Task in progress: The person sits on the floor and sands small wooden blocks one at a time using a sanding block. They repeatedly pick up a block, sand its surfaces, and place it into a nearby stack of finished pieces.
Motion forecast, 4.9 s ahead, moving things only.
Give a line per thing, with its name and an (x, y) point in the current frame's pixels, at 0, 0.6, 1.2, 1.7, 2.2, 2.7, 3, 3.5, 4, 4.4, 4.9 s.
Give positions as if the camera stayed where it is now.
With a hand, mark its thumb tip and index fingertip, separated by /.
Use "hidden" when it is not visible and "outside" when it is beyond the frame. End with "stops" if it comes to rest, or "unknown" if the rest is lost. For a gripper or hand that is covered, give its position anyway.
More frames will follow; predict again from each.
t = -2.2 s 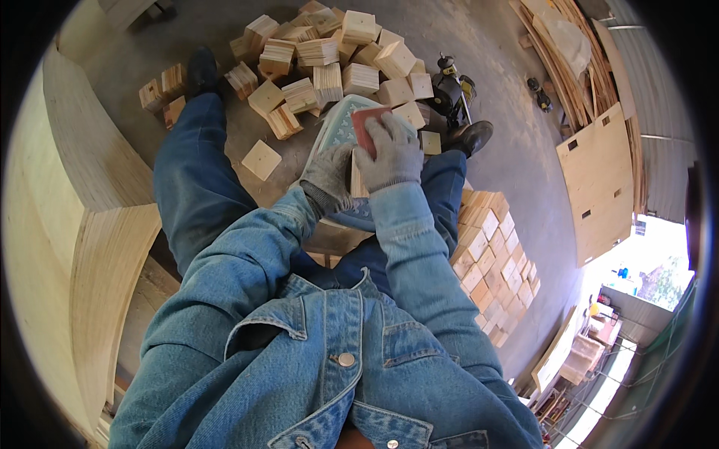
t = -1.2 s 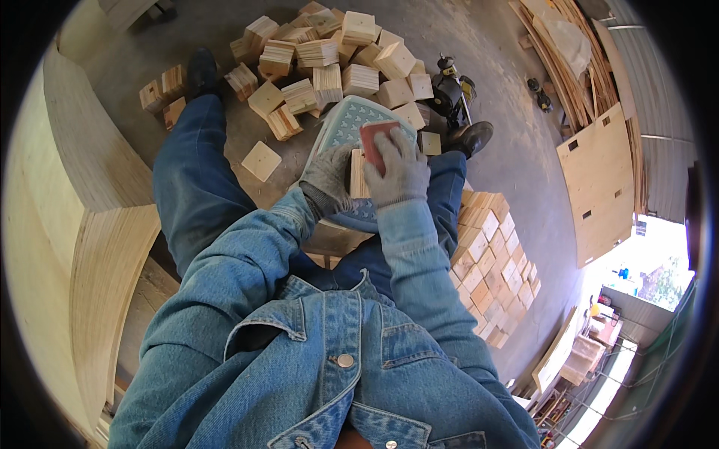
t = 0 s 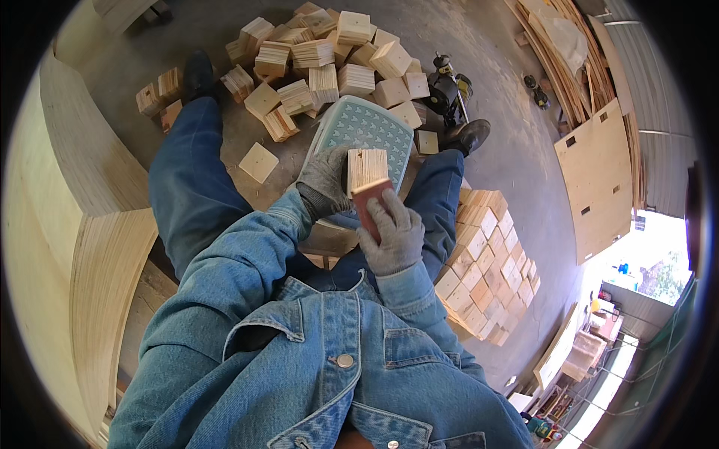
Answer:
red sanding block: (376, 208) (369, 132) (367, 195) (375, 137) (379, 195) (387, 144) (377, 211) (371, 124) (364, 210) (368, 122) (374, 205)
right hand: (364, 232)/(371, 201) (358, 148)/(366, 119) (359, 219)/(363, 190) (363, 159)/(372, 130) (370, 219)/(377, 190) (374, 164)/(385, 134) (365, 235)/(372, 205) (360, 146)/(370, 119) (355, 239)/(359, 208) (360, 146)/(367, 118) (363, 233)/(369, 201)

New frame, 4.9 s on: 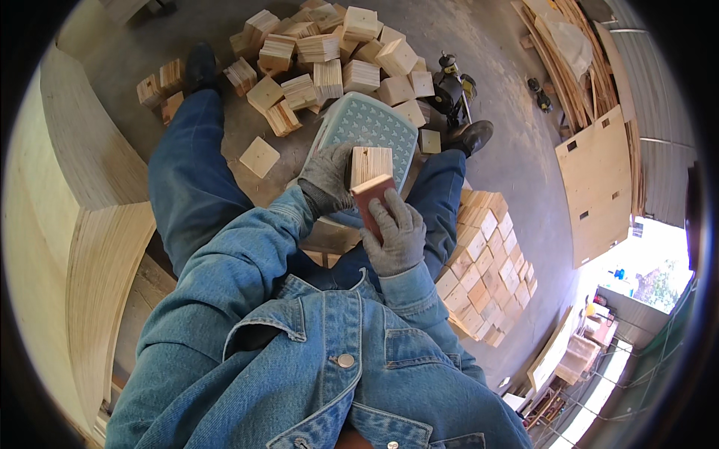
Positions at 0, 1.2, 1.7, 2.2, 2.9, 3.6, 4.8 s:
red sanding block: (377, 204) (399, 191) (403, 128) (398, 178) (408, 179) (391, 169) (404, 147)
left hand: (366, 195)/(361, 148) (361, 193)/(362, 148) (359, 191)/(359, 145) (362, 199)/(352, 138) (352, 195)/(351, 133) (359, 191)/(359, 140) (362, 191)/(361, 143)
right hand: (366, 232)/(373, 200) (382, 206)/(396, 180) (389, 142)/(405, 120) (391, 181)/(407, 162) (397, 184)/(418, 167) (378, 186)/(394, 159) (406, 144)/(411, 129)

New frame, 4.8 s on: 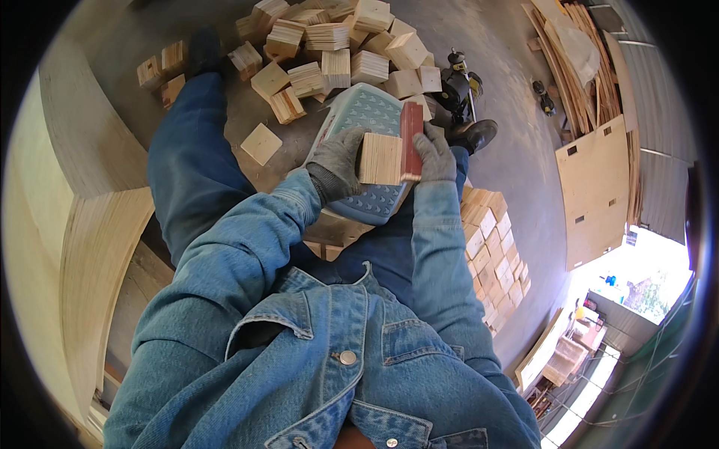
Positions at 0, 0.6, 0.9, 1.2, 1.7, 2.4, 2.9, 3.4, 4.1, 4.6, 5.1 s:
red sanding block: (411, 140) (399, 208) (403, 189) (411, 121) (385, 185) (404, 108) (389, 190) (390, 108) (382, 189) (421, 145) (394, 194)
layered wooden block: (380, 158) (378, 156) (378, 158) (380, 159) (380, 155) (378, 157) (380, 155) (377, 157) (379, 156) (380, 161) (373, 175)
left hand: (366, 183)/(367, 134) (369, 176)/(368, 132) (368, 179)/(367, 132) (365, 184)/(366, 131) (374, 176)/(369, 133) (365, 180)/(364, 130) (372, 180)/(370, 134) (372, 179)/(367, 132) (372, 180)/(368, 132) (361, 187)/(365, 131) (345, 183)/(372, 148)
right hand: (413, 138)/(418, 123) (408, 205)/(409, 188) (394, 196)/(411, 171) (395, 137)/(407, 115) (371, 208)/(382, 179) (390, 124)/(402, 100) (372, 211)/(384, 184) (376, 126)/(388, 102) (369, 214)/(379, 186) (411, 146)/(430, 132) (390, 195)/(405, 180)

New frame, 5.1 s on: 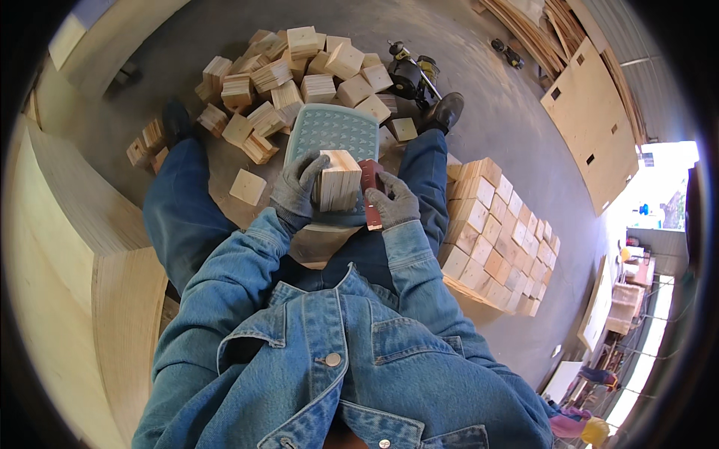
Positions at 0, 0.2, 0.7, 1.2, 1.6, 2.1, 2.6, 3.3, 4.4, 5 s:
red sanding block: (372, 193) (364, 188) (339, 178) (346, 179) (349, 183) stops
layered wooden block: (338, 181) (334, 178) (298, 169) (297, 174) (310, 186) (321, 193) (304, 182) (262, 164) (325, 205) (487, 178)
left hand: (319, 197)/(325, 157) (322, 200)/(315, 156) (298, 195)/(279, 156) (280, 189)/(289, 166) (290, 204)/(301, 174) (304, 216)/(308, 177) (295, 200)/(288, 164) (255, 174)/(259, 161) (305, 234)/(316, 183) (277, 181)/(285, 163)
right hand: (366, 195)/(378, 177) (358, 193)/(372, 174) (335, 203)/(344, 176) (339, 206)/(357, 169) (339, 217)/(356, 174) (341, 213)/(341, 190) (350, 208)/(353, 188) (328, 231)/(328, 196) (314, 245)/(342, 171) (471, 182)/(500, 177)

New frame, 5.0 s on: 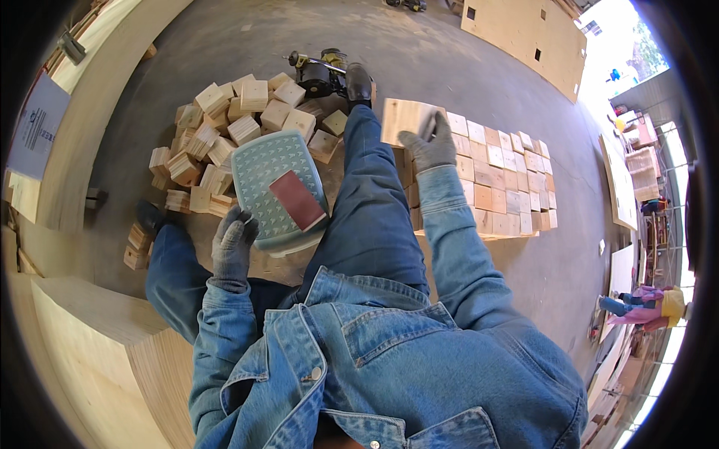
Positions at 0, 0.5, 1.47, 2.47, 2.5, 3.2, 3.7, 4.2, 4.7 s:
layered wooden block: (409, 123) (411, 163) (397, 125) (402, 126) stops
left hand: (234, 225)/(237, 207) (241, 224)/(240, 218) (242, 220)/(243, 219) (239, 216)/(242, 221) (239, 216)/(242, 221) (245, 217)/(246, 217) (247, 214)/(246, 212) (200, 234)/(196, 233) (222, 225)/(201, 230)
right hand: (398, 136)/(430, 115) (404, 173)/(422, 163) (397, 139)/(407, 121) (409, 132)/(404, 113) (409, 132)/(404, 113) (401, 162)/(403, 153) (401, 152)/(407, 137) (292, 211)/(297, 169) (295, 222)/(295, 178)

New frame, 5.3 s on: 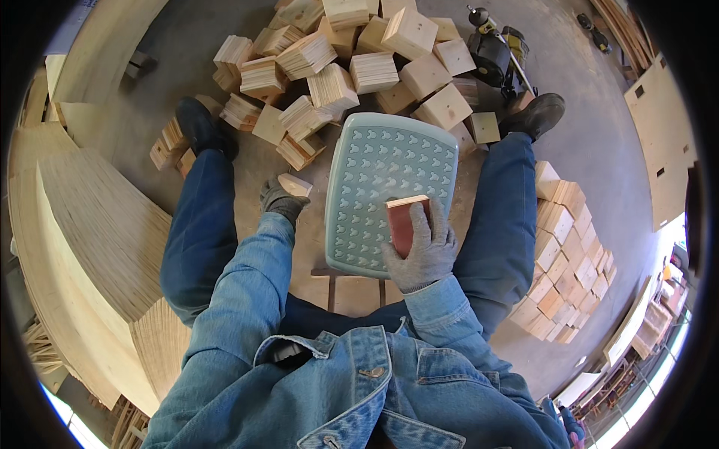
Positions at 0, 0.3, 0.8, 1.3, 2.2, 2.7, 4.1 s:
red sanding block: (411, 227) (410, 226) (409, 224) (420, 231) (406, 249) (408, 216) (387, 235)
layered wooden block: (292, 189) (293, 191) (259, 184) (297, 191) (394, 190) (399, 195) (398, 198)
left hand: (307, 202)/(271, 174) (308, 204)/(275, 184) (274, 187)/(250, 177) (312, 214)/(271, 169) (398, 228)/(369, 158) (401, 221)/(379, 170) (401, 224)/(383, 172)
right hand: (391, 248)/(415, 206) (393, 250)/(416, 208) (387, 240)/(410, 197) (405, 237)/(437, 199) (395, 259)/(412, 215) (401, 227)/(414, 183) (388, 246)/(396, 202)

